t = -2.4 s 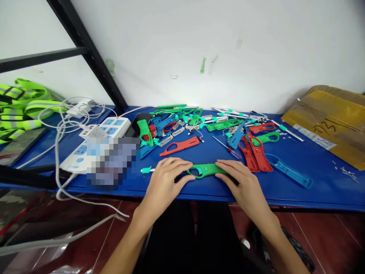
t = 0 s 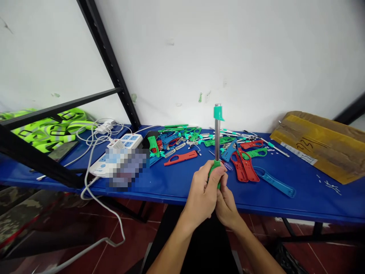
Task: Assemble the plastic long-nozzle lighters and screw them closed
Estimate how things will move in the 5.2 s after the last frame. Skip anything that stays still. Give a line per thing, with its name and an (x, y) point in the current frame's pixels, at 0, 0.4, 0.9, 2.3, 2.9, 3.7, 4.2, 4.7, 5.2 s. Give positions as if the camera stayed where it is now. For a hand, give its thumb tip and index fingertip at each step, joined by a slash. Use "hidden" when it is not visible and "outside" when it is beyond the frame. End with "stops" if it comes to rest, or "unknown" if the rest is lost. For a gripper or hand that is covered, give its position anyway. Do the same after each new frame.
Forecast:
green long-nozzle lighter: (217, 162) (195, 165) (172, 173) (181, 180) (189, 185) (203, 173) (197, 169) (196, 170) (198, 180)
left hand: (222, 164)/(227, 176) (199, 165)/(205, 173) (167, 159)/(172, 177) (177, 174)/(184, 186) (154, 171)/(175, 153) (205, 166)/(217, 188) (198, 165)/(204, 168) (199, 165)/(207, 169) (199, 182)/(205, 197)
right hand: (211, 186)/(199, 191) (199, 190)/(198, 199) (195, 200)/(187, 198) (206, 219)/(194, 226) (187, 208)/(187, 216) (207, 204)/(207, 211) (198, 190)/(207, 199) (198, 186)/(204, 194) (205, 206)/(205, 177)

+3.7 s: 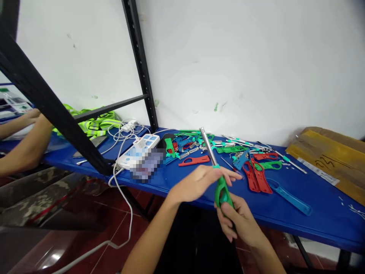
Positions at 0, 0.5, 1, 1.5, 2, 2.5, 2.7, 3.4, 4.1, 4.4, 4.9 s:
green long-nozzle lighter: (218, 174) (211, 171) (209, 173) (212, 181) (226, 208) (232, 218) (231, 206) (227, 209) (179, 165) (181, 165) (180, 159)
left hand: (223, 167)/(232, 188) (213, 168)/(218, 171) (213, 168)/(219, 173) (214, 183)/(218, 198) (209, 220)/(205, 213) (207, 222)/(207, 225) (206, 210)/(206, 213) (212, 211)/(221, 211) (180, 162)/(185, 170) (179, 163)/(188, 167) (187, 162)/(184, 158)
right hand: (220, 202)/(219, 212) (211, 191)/(219, 201) (211, 188)/(215, 197) (217, 205)/(218, 180) (229, 214)/(224, 203) (241, 223)/(222, 219) (234, 204)/(222, 201) (225, 214)/(212, 209) (217, 185)/(215, 178) (300, 199)/(305, 198) (349, 217)/(361, 226)

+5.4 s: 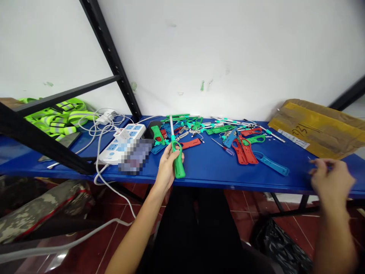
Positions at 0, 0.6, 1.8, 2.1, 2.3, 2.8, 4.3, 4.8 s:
green long-nozzle lighter: (175, 148) (177, 143) (175, 138) (174, 138) (174, 138) (173, 138) (184, 131) (173, 138)
small silver screw: (310, 160) (184, 170) (178, 170) (179, 168) (177, 170) (177, 170) hidden hidden
left hand: (182, 149)/(177, 144) (181, 152)/(175, 138) (180, 149)/(172, 136) (180, 148)/(171, 136) (180, 149)/(171, 136) (179, 148)/(169, 135) (179, 148)/(182, 141) (188, 153)/(200, 151)
right hand: (309, 157)/(306, 163) (184, 169)/(184, 171) (175, 170)/(177, 173) (178, 168)/(179, 171) (177, 169)/(177, 172) (176, 169)/(178, 171) (186, 161)/(190, 162) (193, 161)/(190, 157)

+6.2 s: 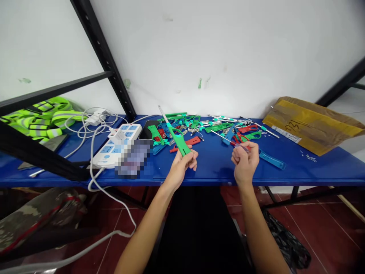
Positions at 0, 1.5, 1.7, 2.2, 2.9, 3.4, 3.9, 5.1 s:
green long-nozzle lighter: (175, 135) (178, 130) (179, 129) (180, 128) (191, 124) (195, 123) (193, 125) (198, 118)
red-handled screwdriver: (231, 142) hidden (217, 159) (217, 159) (211, 163) (214, 164) (212, 167) (223, 175)
left hand: (195, 153)/(191, 148) (195, 153)/(193, 142) (195, 153)/(194, 142) (195, 152)/(194, 143) (191, 146)/(194, 148) (194, 147)/(195, 151) (192, 148)/(195, 156) (193, 156)/(199, 159)

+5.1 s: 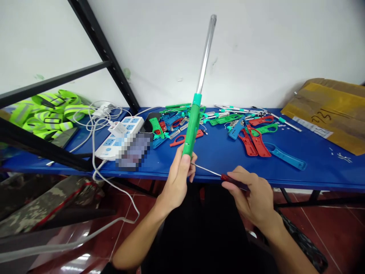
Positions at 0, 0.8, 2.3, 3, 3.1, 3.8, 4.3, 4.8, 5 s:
green long-nozzle lighter: (196, 109) (195, 107) (190, 111) (198, 111) (196, 109) (212, 112) (212, 116) (232, 126) (235, 126)
red-handled screwdriver: (222, 177) (217, 169) (215, 172) (216, 169) (217, 170) (219, 173) (208, 175) (215, 178) (216, 180)
left hand: (188, 153)/(197, 156) (183, 153)/(191, 148) (181, 151)/(190, 149) (184, 150)/(192, 148) (184, 151)/(193, 148) (190, 154)/(199, 153) (189, 154)/(197, 153) (201, 160)/(206, 156) (202, 163)/(208, 157)
right hand: (224, 180)/(224, 180) (222, 172)/(219, 167) (220, 175)/(215, 174) (221, 172)/(218, 169) (221, 173)/(217, 170) (222, 170)/(223, 179) (212, 177)/(209, 181) (220, 185)/(213, 181) (219, 183)/(215, 188)

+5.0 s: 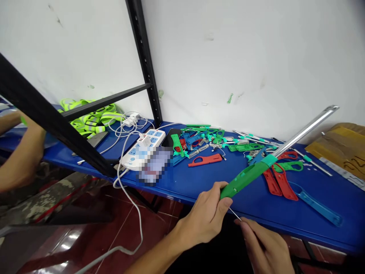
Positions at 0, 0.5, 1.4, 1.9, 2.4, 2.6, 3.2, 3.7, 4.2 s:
green long-nozzle lighter: (264, 164) (259, 164) (256, 166) (222, 147) (244, 158) (254, 165) (241, 161) (239, 164) (251, 165)
red-handled screwdriver: (238, 218) (243, 221) (238, 221) (234, 194) (234, 180) (235, 174) (235, 160) stops
left hand: (228, 197)/(229, 188) (231, 200)/(233, 194) (223, 204)/(226, 194) (207, 176)/(214, 177) (237, 182)/(231, 175) (247, 200)/(242, 179) (225, 183)/(230, 188) (228, 185)/(230, 189) (228, 185)/(229, 186)
right hand: (243, 223)/(236, 226) (250, 231)/(242, 224) (239, 223)/(230, 234) (240, 193)/(233, 197) (249, 168)/(234, 164) (257, 161)/(238, 166) (241, 167)/(232, 171) (241, 172)/(242, 187) (247, 173)/(244, 188)

